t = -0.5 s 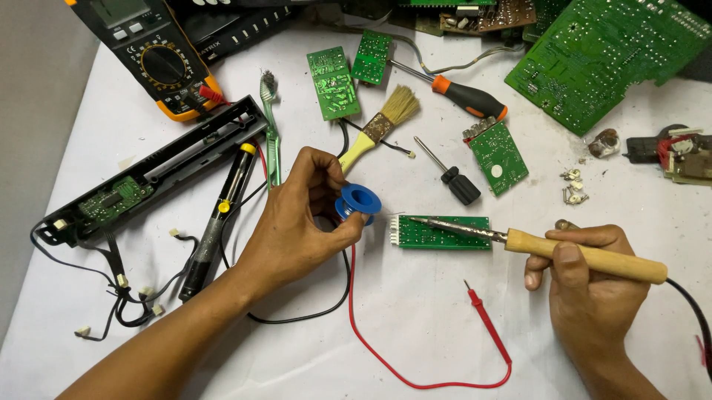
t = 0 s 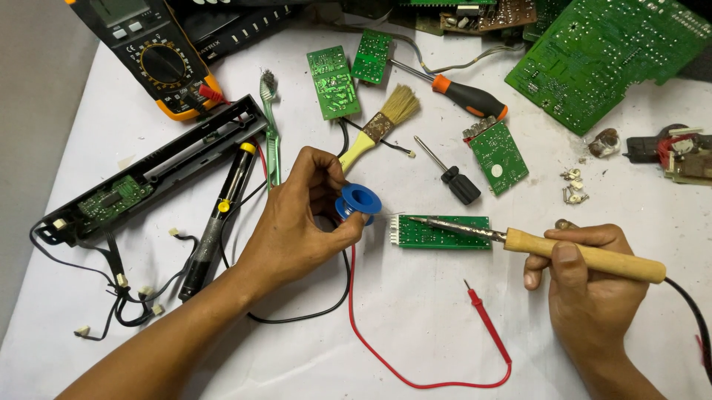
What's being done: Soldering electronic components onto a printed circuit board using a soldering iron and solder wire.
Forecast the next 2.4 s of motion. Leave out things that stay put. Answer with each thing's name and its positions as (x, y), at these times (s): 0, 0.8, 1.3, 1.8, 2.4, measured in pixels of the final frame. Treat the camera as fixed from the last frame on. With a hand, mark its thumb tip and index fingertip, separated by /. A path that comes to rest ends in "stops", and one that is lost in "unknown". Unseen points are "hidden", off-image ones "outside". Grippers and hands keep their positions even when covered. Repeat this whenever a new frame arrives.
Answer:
wooden-handled soldering iron: (538, 246) (547, 242) hidden hidden (554, 269)
left hand: (359, 218)/(339, 187) (358, 217)/(339, 186) (361, 216)/(339, 185) (360, 220)/(340, 188) (362, 231)/(342, 196)
right hand: (564, 239)/(557, 241) (581, 236)/(574, 238) unknown

